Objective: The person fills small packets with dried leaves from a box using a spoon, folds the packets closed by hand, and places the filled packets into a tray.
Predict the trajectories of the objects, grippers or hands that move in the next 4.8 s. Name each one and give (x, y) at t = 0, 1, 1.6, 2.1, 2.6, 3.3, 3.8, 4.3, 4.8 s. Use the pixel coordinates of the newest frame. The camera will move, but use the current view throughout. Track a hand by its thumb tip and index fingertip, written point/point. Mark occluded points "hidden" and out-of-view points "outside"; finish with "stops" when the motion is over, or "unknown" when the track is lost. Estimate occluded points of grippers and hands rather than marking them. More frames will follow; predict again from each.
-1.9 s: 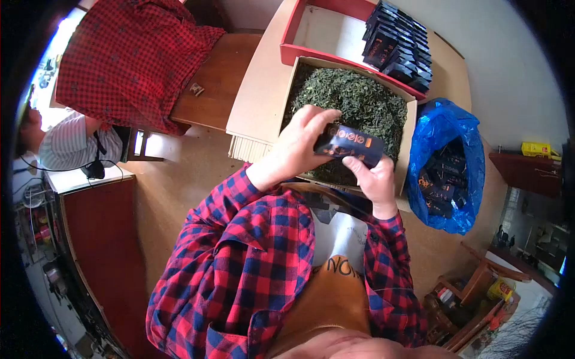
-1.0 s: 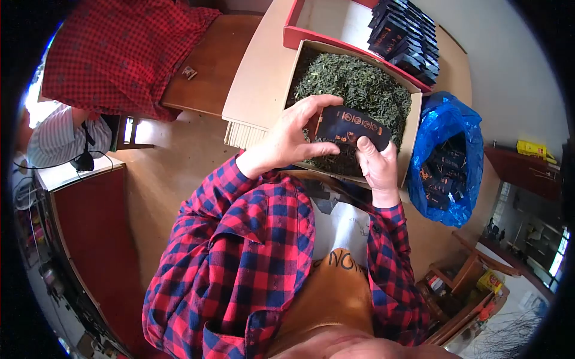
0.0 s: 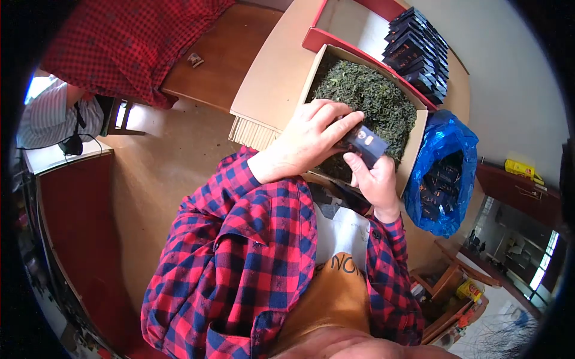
black tea packet with orange print: (361, 142) (337, 128) (340, 132) (337, 132) (355, 138) (353, 131) stops
clear plastic spoon: hidden (374, 155) (386, 144) (374, 152) (404, 148) (400, 158) (373, 168) (390, 138) (401, 148)
left hand: (336, 148)/(361, 116) (338, 154)/(337, 113) (338, 155)/(339, 115) (337, 155)/(336, 117) (345, 154)/(355, 119) (346, 150)/(351, 116) (347, 152)/(350, 116) (345, 152)/(349, 116) (348, 154)/(356, 116)
right hand: (349, 153)/(350, 142) (386, 172)/(389, 165) (391, 147)/(392, 141) (381, 149)/(381, 147) (422, 151)/(413, 147) (405, 162)/(408, 158) (383, 154)/(380, 158) (407, 138)/(398, 137) (400, 161)/(408, 154)

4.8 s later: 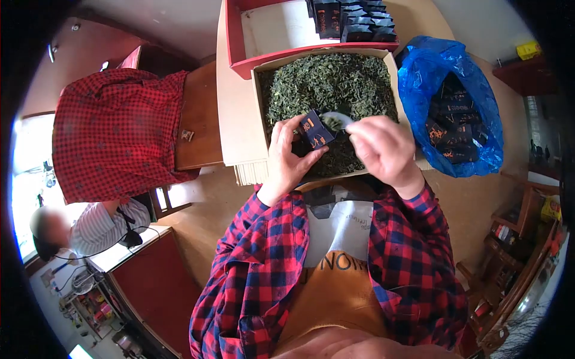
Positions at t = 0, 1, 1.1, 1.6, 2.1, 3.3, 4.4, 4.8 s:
clear plastic spoon: (342, 123) (348, 129) (345, 131) (365, 108) (365, 106) (361, 110) (353, 112) (347, 119)
right hand: (353, 136)/(353, 125) (357, 122)/(357, 118) (354, 121)/(351, 123) (391, 98)/(378, 101) (376, 116)/(377, 108) (387, 99)/(375, 101) (361, 114)/(361, 108) (354, 111)/(351, 113)

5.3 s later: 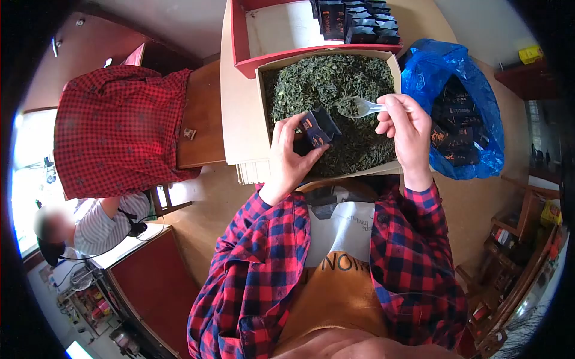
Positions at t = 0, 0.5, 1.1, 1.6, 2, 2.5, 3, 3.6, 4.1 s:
black tea packet with orange print: (319, 127) (321, 127) (301, 134) (322, 129) (317, 126) (317, 123) (331, 116) (320, 124) (329, 141)
clear plastic spoon: (365, 108) (365, 107) (350, 128) (369, 114) (381, 114) (369, 131) (364, 141) stops
left hand: (323, 147)/(304, 113) (325, 147)/(306, 112) (315, 152)/(294, 121) (323, 146)/(306, 113) (322, 142)/(304, 108) (333, 143)/(314, 108) (342, 141)/(329, 114) (287, 131)/(327, 122) (296, 151)/(331, 138)
right hand: (390, 99)/(378, 100) (380, 123)/(379, 114) (360, 123)/(359, 122) (397, 116)/(385, 113) (398, 128)/(398, 119) (385, 141)/(385, 135) (375, 156)/(378, 144) (378, 150)/(379, 142) (382, 159)/(386, 138)

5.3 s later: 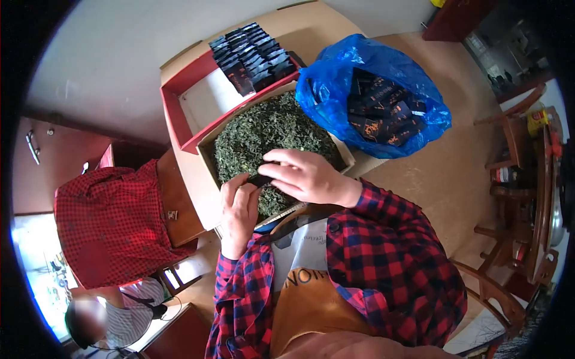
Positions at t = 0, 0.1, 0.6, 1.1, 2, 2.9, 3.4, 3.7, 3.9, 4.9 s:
black tea packet with orange print: (261, 178) (258, 172) (202, 97) (237, 78) (243, 83) stops
left hand: (257, 190)/(253, 186) (244, 188)/(240, 186) (186, 110)/(180, 110) (233, 85)/(224, 76) (238, 219)/(240, 210) (208, 247)/(207, 244) (201, 343)/(218, 318) (177, 322)/(206, 308) (227, 328)/(243, 306) (256, 207)/(253, 203)
right hand: (276, 182)/(263, 171) (285, 170)/(276, 156) (316, 160)/(312, 150) (318, 165)/(311, 155) (312, 163)/(308, 156) (318, 156)/(316, 149) (316, 159)/(315, 154) (313, 162)/(312, 156) (312, 162)/(311, 157) (358, 89)/(363, 96)

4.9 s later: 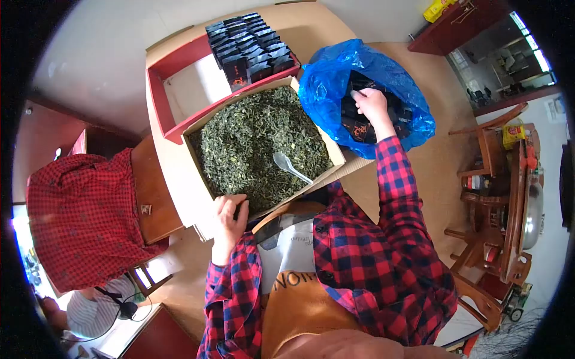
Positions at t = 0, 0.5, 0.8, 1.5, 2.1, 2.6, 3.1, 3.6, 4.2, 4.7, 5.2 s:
black tea packet with orange print: hidden (368, 88) (373, 104) (248, 166) (248, 175) (254, 178) (269, 184) (266, 180) (261, 183) (262, 182) (248, 179)
left hand: (244, 203)/(242, 198) (247, 205)/(246, 200) (249, 204)/(247, 200) (274, 204)/(249, 153) (253, 188)/(232, 161) (251, 191)/(236, 164) (260, 196)/(252, 167) (264, 195)/(238, 165) (259, 201)/(235, 175) (256, 200)/(238, 173) (252, 194)/(229, 172)
right hand: (351, 92)/(355, 99) (355, 88)/(360, 94) (393, 115)/(393, 119) (287, 157)/(288, 170) (302, 163)/(294, 156) (281, 180)/(279, 167) (273, 205)/(261, 189) (272, 195)/(265, 182) (270, 195)/(266, 183) (268, 191)/(264, 183) (286, 177)/(275, 170)

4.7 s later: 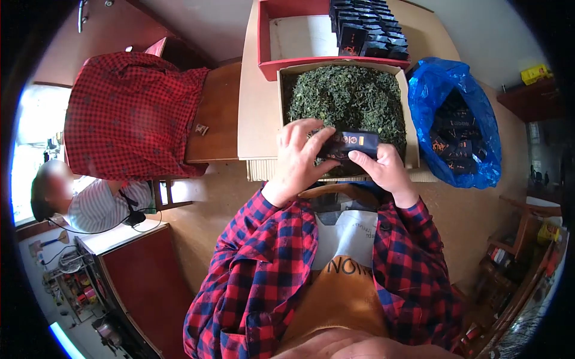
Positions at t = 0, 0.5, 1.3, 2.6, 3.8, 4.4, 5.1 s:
clear plastic spoon: (371, 146) (371, 146) (371, 140) (362, 112) (365, 132) (377, 108) (373, 120)
black tea packet with orange print: (348, 145) (333, 138) (315, 132) (321, 135) (321, 126) (327, 125) (323, 122)
left hand: (332, 161)/(332, 126) (329, 154)/(319, 122) (327, 154)/(311, 124) (324, 150)/(311, 118) (327, 144)/(311, 114) (329, 145)/(316, 113) (327, 141)/(312, 110)
right hand: (350, 156)/(347, 148) (379, 150)/(372, 138) (374, 151)/(379, 142) (370, 107)/(369, 109) (369, 125)/(371, 126) (392, 109)/(384, 110) (381, 120)/(381, 119)

